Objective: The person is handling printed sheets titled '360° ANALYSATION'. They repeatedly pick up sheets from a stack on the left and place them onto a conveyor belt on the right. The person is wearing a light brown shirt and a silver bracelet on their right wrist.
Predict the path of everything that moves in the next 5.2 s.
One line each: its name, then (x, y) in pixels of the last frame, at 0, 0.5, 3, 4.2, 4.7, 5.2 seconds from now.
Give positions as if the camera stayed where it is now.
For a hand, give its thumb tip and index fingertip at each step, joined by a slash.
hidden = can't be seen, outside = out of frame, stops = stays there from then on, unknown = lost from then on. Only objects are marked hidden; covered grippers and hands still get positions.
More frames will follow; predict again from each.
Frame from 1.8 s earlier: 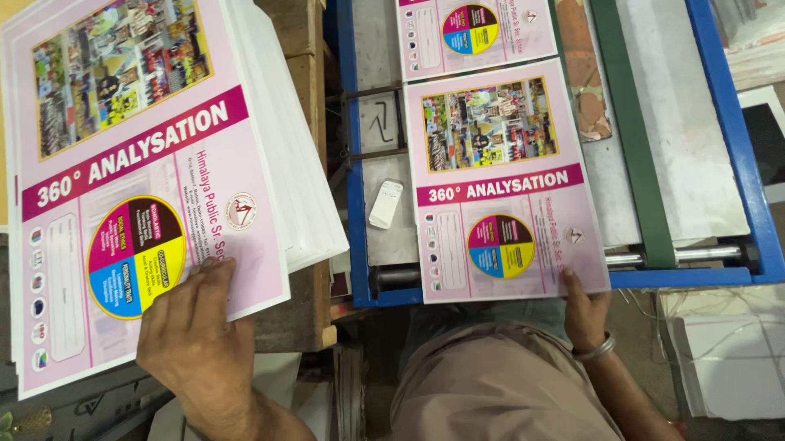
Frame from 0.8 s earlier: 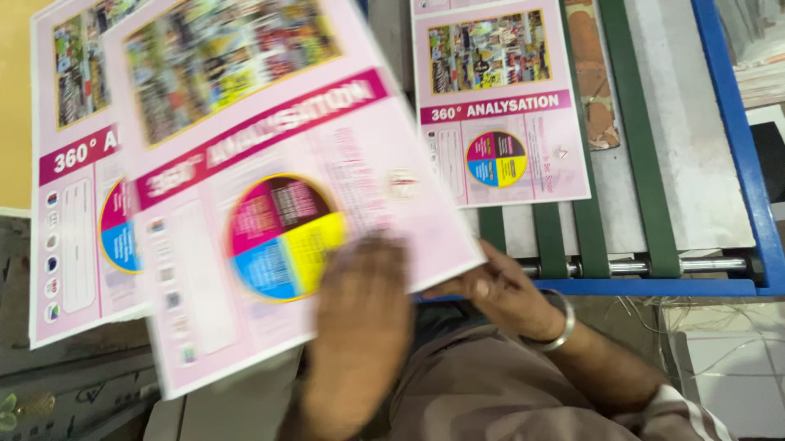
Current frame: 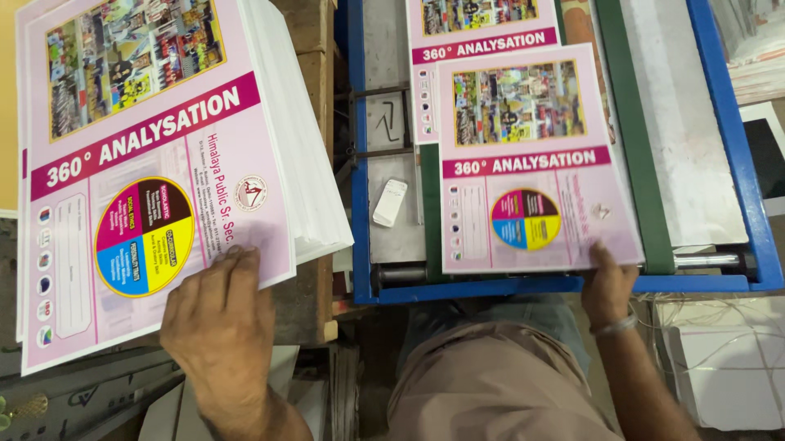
pink printed sheet: (534, 159) (511, 213) outside outside outside hidden
pink printed sheet: (153, 159) (163, 165) outside (523, 95) (505, 51) outside
pink printed sheet: hidden hidden hidden (200, 87) (196, 124) (349, 108)
left hand: (253, 277)/(249, 249) (241, 264)/(231, 245) (482, 153)/(455, 119) (303, 267)/(252, 234) (275, 300)/(266, 251) (464, 276)/(446, 227)
right hand: (598, 243)/(602, 228) (574, 315)/(572, 308) unknown

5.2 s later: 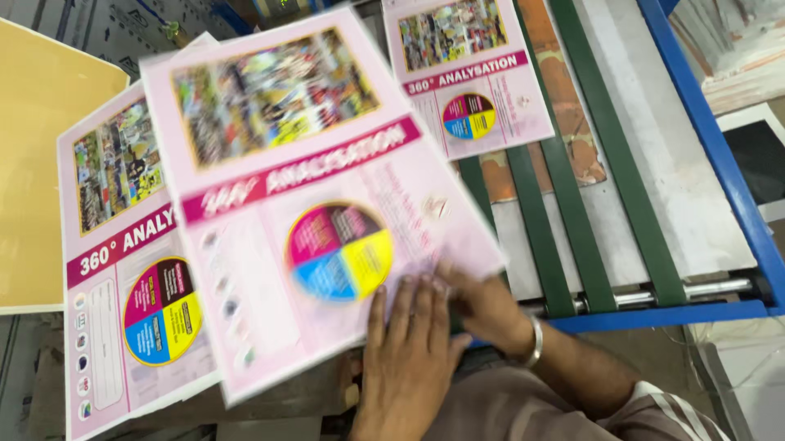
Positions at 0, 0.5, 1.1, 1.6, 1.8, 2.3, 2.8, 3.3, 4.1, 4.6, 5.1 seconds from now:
pink printed sheet: (319, 196) (497, 158) (487, 129) (481, 79) (481, 79) (481, 79) (481, 79) hidden hidden hidden hidden
pink printed sheet: (123, 257) (150, 226) (187, 209) (318, 206) (356, 168) (509, 197) (487, 158) (438, 58) stops
pink printed sheet: hidden hidden hidden (147, 216) (147, 216) (179, 205) (182, 220) (211, 215) (507, 184) (493, 181) (480, 132)
pink printed sheet: hidden hidden hidden hidden hidden hidden hidden (89, 224) (169, 199) (181, 211) (181, 221)
left hand: (448, 339)/(423, 294) (283, 326)/(264, 305) (284, 325)/(272, 291) (447, 316)/(435, 278) (434, 340)/(410, 304) (271, 304)/(256, 277) (261, 316)/(260, 292) (307, 325)/(290, 286) (271, 296)/(267, 276) (266, 314)/(261, 280) (275, 332)/(271, 299)
right hand: (454, 270)/(445, 240) (573, 226)/(579, 210) (543, 210)/(537, 207) (470, 271)/(445, 246) (509, 221)/(501, 203) (592, 267)/(593, 256) (557, 224)/(556, 217) (496, 258)/(477, 240) (590, 258)/(594, 240) (568, 247)/(574, 235) (545, 206)/(538, 203)

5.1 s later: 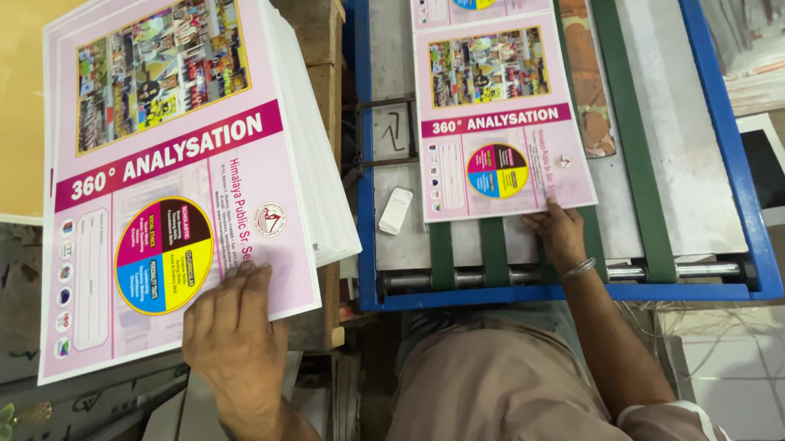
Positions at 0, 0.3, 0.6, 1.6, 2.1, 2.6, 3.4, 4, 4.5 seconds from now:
pink printed sheet: (500, 116) (496, 80) (496, 80) (496, 80) hidden hidden hidden hidden hidden
pink printed sheet: (172, 172) (151, 177) (320, 162) (505, 161) (504, 89) (504, 89) (504, 89) (504, 89) hidden
pink printed sheet: hidden (275, 206) (275, 206) (168, 166) (151, 168) (378, 140) (507, 183) (497, 120) (504, 74)
pink printed sheet: hidden hidden hidden hidden (270, 207) (270, 207) (173, 152) (170, 159) (318, 148)
left hand: (263, 300)/(263, 266) (224, 291)/(222, 259) (464, 319)/(451, 268) (260, 276)/(260, 247) (243, 293)/(229, 255) (425, 312)/(396, 270) (272, 273)/(262, 241) (256, 297)/(247, 251) (468, 315)/(446, 262)
right hand: (550, 202)/(543, 198) (515, 223)/(498, 211) (482, 250)/(458, 232) (572, 238)/(577, 229) (522, 233)/(511, 225) (517, 218)/(510, 199) (580, 273)/(581, 263) (549, 219)/(541, 217) (478, 241)/(463, 216)

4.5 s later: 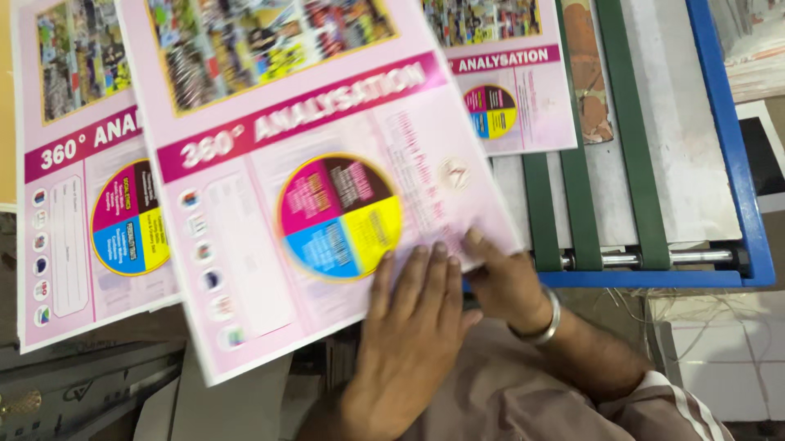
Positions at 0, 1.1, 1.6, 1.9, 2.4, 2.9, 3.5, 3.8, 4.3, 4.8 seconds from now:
pink printed sheet: (319, 147) (501, 151) (495, 83) (495, 83) (495, 83) (495, 83) (495, 83) hidden hidden hidden
pink printed sheet: (86, 172) (152, 156) (129, 156) (294, 169) (501, 121) (504, 181) (494, 111) (484, 89) stops
pink printed sheet: hidden hidden (257, 192) (257, 192) (147, 130) (159, 138) (155, 156) (206, 167) (439, 130) (507, 183)
pink printed sheet: hidden hidden hidden hidden hidden hidden hidden (33, 188) (33, 188) (150, 143)
left hand: (469, 312)/(447, 259) (261, 266)/(250, 241) (218, 283)/(206, 240) (427, 294)/(419, 242) (279, 241)/(265, 210) (259, 254)/(249, 215) (254, 285)/(249, 244) (337, 267)/(321, 232) (339, 282)/(316, 246) (256, 253)/(254, 234)
right hand: (478, 236)/(463, 210) (571, 231)/(578, 227) (530, 229)/(519, 221) (478, 262)/(454, 231) (584, 211)/(588, 193) (581, 268)/(586, 253) (556, 209)/(550, 205) (503, 239)/(481, 217) (547, 206)/(545, 188) (581, 268)/(583, 255)

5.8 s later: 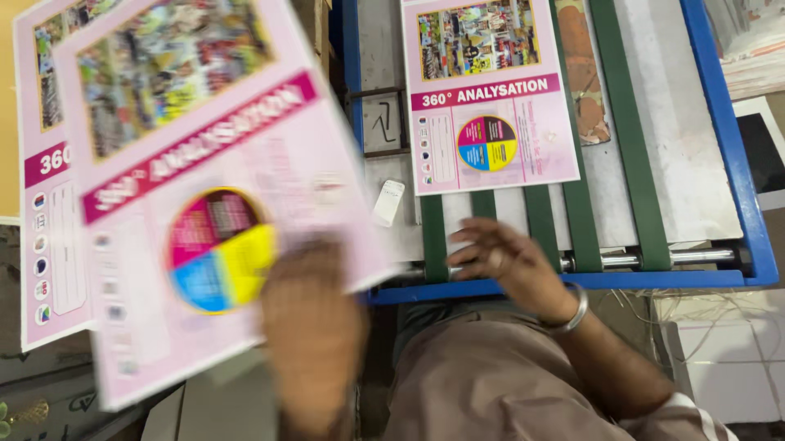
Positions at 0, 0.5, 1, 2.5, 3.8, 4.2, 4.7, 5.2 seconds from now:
pink printed sheet: (221, 178) (470, 117) (502, 189) (518, 57) hidden hidden hidden hidden
pink printed sheet: (51, 184) (51, 184) (145, 151) (428, 128) (484, 111) (473, 77) stops
pink printed sheet: hidden hidden hidden (141, 150) (140, 159) (269, 154) (480, 119) (481, 159)
pink printed sheet: hidden hidden hidden hidden hidden (66, 173) (137, 139) (146, 136)
left hand: (342, 285)/(332, 242) (330, 276)/(299, 242) (254, 263)/(247, 234) (361, 280)/(327, 243) (226, 286)/(219, 239) (429, 289)/(416, 234) (261, 245)/(249, 216) (244, 262)/(236, 228)
right hand: (495, 253)/(473, 226) (563, 207)/(563, 194) (577, 275)/(579, 262) (538, 197)/(537, 182) (534, 220)/(526, 214) (470, 252)/(449, 214) (566, 203)/(572, 188) (562, 260)/(567, 247)

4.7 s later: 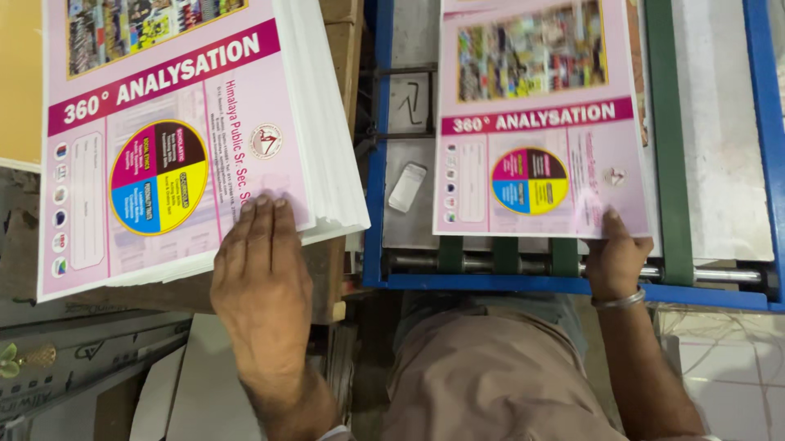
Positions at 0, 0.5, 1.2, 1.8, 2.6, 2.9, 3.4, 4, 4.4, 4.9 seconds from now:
pink printed sheet: (540, 120) (535, 165) (555, 76) (555, 76) (555, 76) (555, 76) hidden hidden hidden hidden
pink printed sheet: (172, 110) (182, 109) (180, 124) (376, 159) (540, 166) (538, 129) (612, 67) stops
pink printed sheet: hidden hidden hidden (128, 136) (195, 123) (191, 126) (189, 129) (504, 113) (536, 160) (534, 129)
pink printed sheet: hidden hidden hidden hidden hidden hidden (297, 189) (297, 189) (191, 131) (195, 128)
left hand: (288, 231)/(279, 200) (270, 248)/(266, 212) (261, 269)/(259, 228) (449, 322)/(436, 277) (270, 244)/(270, 226) (270, 237)/(265, 220) (254, 268)/(250, 221) (354, 270)/(315, 226) (282, 252)/(279, 228) (294, 249)/(288, 233)
right hand: (605, 214)/(613, 198) (591, 271)/(597, 258) (563, 220)/(554, 215) (531, 218)/(524, 196) (601, 263)/(605, 253) (598, 216)/(606, 219) (547, 219)/(539, 202) (594, 211)/(602, 194) (605, 262)/(614, 245) (598, 222)/(603, 217)

